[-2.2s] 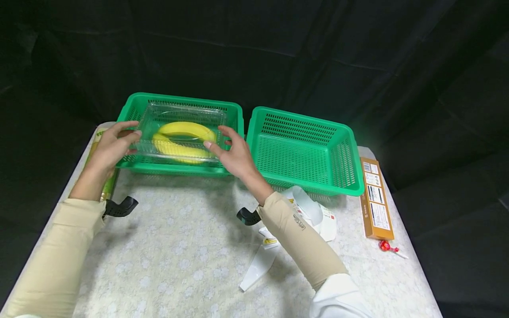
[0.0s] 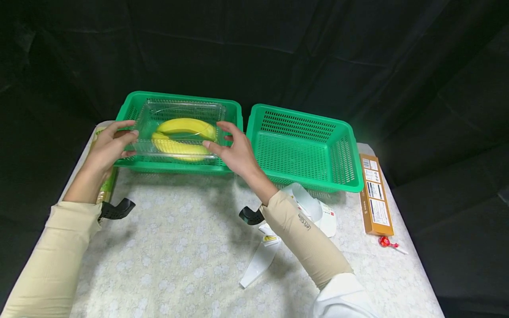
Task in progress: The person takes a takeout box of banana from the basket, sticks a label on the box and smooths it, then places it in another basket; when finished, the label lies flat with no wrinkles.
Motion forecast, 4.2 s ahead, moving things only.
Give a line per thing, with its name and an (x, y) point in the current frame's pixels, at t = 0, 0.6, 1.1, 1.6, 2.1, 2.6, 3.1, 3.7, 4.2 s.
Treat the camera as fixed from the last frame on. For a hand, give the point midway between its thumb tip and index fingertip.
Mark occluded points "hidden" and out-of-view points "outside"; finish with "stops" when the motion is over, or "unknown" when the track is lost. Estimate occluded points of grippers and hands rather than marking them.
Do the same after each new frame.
clear plastic takeout box of bananas: (179, 131) (178, 132) (177, 133) (177, 133) (177, 134) (178, 137) (182, 140) (183, 142) (185, 145)
left hand: (152, 126) (151, 125) (150, 126) (148, 126) (147, 127) (146, 130) (148, 133) (148, 135) (147, 139)
right hand: (222, 133) (222, 136) (223, 138) (222, 138) (223, 139) (225, 142) (233, 142) (235, 146) (237, 150)

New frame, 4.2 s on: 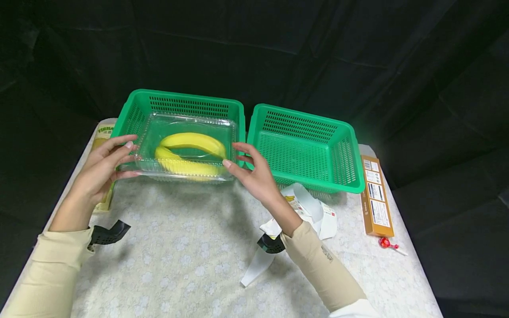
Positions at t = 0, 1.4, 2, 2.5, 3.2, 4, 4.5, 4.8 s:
clear plastic takeout box of bananas: (188, 148) (192, 161) (192, 168) (192, 175) (194, 185) (195, 191) (197, 206) (199, 207)
left hand: (151, 143) (158, 151) (158, 158) (158, 166) (159, 173) (162, 178) (170, 189) (170, 191)
right hand: (239, 153) (247, 168) (251, 177) (255, 180) (257, 185) (257, 194) (256, 204) (256, 205)

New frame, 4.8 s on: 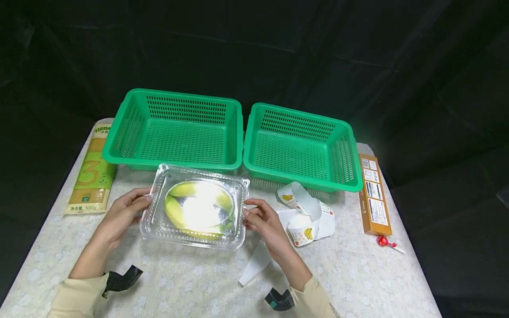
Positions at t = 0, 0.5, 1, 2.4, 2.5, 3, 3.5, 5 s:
clear plastic takeout box of bananas: (196, 207) (196, 213) (199, 215) (204, 209) (205, 209) (205, 206) stops
left hand: (168, 191) (170, 198) (172, 201) (177, 195) (177, 194) (179, 192) stops
right hand: (254, 205) (252, 209) (252, 211) (256, 205) (256, 204) (257, 201) (258, 199) (269, 206)

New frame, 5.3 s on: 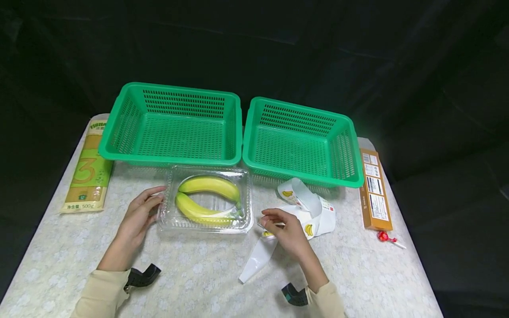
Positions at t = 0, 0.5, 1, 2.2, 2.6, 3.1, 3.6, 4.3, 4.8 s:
small white banana label sticker: (268, 234) (269, 236) (270, 238) (272, 233) (274, 232) (273, 229) (268, 222) (252, 219) (231, 212)
left hand: (179, 189) (178, 189) (179, 190) (179, 190) (178, 190) (172, 189) (165, 184) (196, 192) (221, 207)
right hand: (271, 215) (274, 232) (275, 235) (279, 231) (280, 229) (279, 227) (279, 220) (260, 215) (241, 211)

